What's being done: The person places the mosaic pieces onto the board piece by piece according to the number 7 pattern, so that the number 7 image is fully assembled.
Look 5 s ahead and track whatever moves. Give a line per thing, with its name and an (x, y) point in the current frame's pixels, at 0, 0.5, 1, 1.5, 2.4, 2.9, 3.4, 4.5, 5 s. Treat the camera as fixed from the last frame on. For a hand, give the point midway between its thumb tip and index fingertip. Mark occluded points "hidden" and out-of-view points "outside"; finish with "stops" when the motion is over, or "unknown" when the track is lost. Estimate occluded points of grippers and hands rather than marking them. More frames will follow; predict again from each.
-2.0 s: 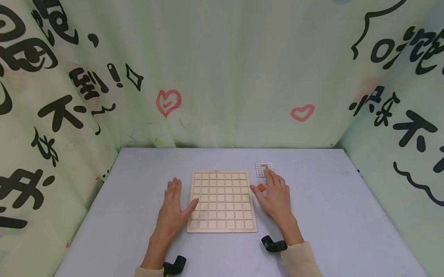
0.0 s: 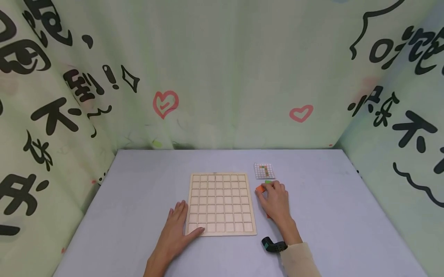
orange square mosaic tile: (260, 189) (260, 189) (260, 189) (260, 188) (260, 188) (260, 188) (259, 187) (240, 178) (227, 178)
right hand: (264, 187) (265, 187) (265, 187) (265, 187) (265, 186) (265, 186) (264, 185) (246, 177) (233, 177)

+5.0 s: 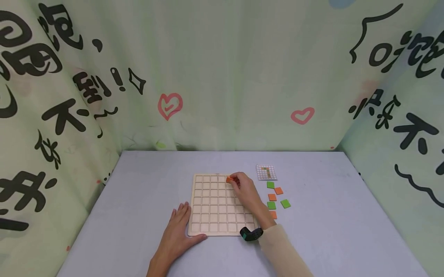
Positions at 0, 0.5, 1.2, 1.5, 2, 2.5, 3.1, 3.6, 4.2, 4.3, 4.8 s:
orange square mosaic tile: (230, 179) (220, 182) (215, 184) stops
right hand: (236, 178) (226, 180) (222, 181) (221, 182) (221, 182) (221, 181) (223, 181) (224, 185) (229, 183) (232, 181) (242, 176)

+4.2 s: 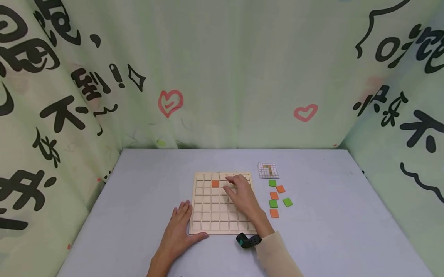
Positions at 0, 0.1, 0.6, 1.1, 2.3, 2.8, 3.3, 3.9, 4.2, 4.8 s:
right hand: (231, 181) (233, 180) (244, 174) (253, 173) (269, 173) (276, 174) (277, 178) stops

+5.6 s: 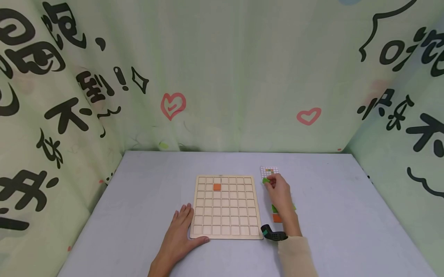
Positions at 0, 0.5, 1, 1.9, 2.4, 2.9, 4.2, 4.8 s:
green square mosaic tile: (266, 180) (256, 180) (246, 181) (232, 185) (227, 186) stops
right hand: (272, 179) (263, 179) (253, 180) (239, 183) (234, 183) stops

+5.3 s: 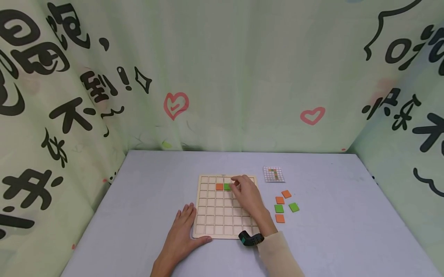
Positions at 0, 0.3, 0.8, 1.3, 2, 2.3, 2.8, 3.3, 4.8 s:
right hand: (236, 181) (237, 180) (240, 178) (243, 177) (247, 176) (251, 176) (254, 175) (257, 176) (283, 181)

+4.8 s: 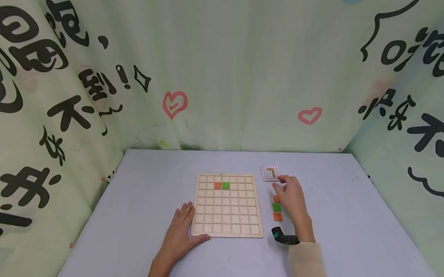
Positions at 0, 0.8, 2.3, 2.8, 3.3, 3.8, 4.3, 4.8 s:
orange square mosaic tile: hidden (284, 191) (285, 189) (284, 188) (283, 188) (283, 187) (283, 186) (278, 183)
right hand: (280, 180) (288, 188) (286, 187) (286, 187) (285, 186) (286, 185) (285, 185) (281, 183)

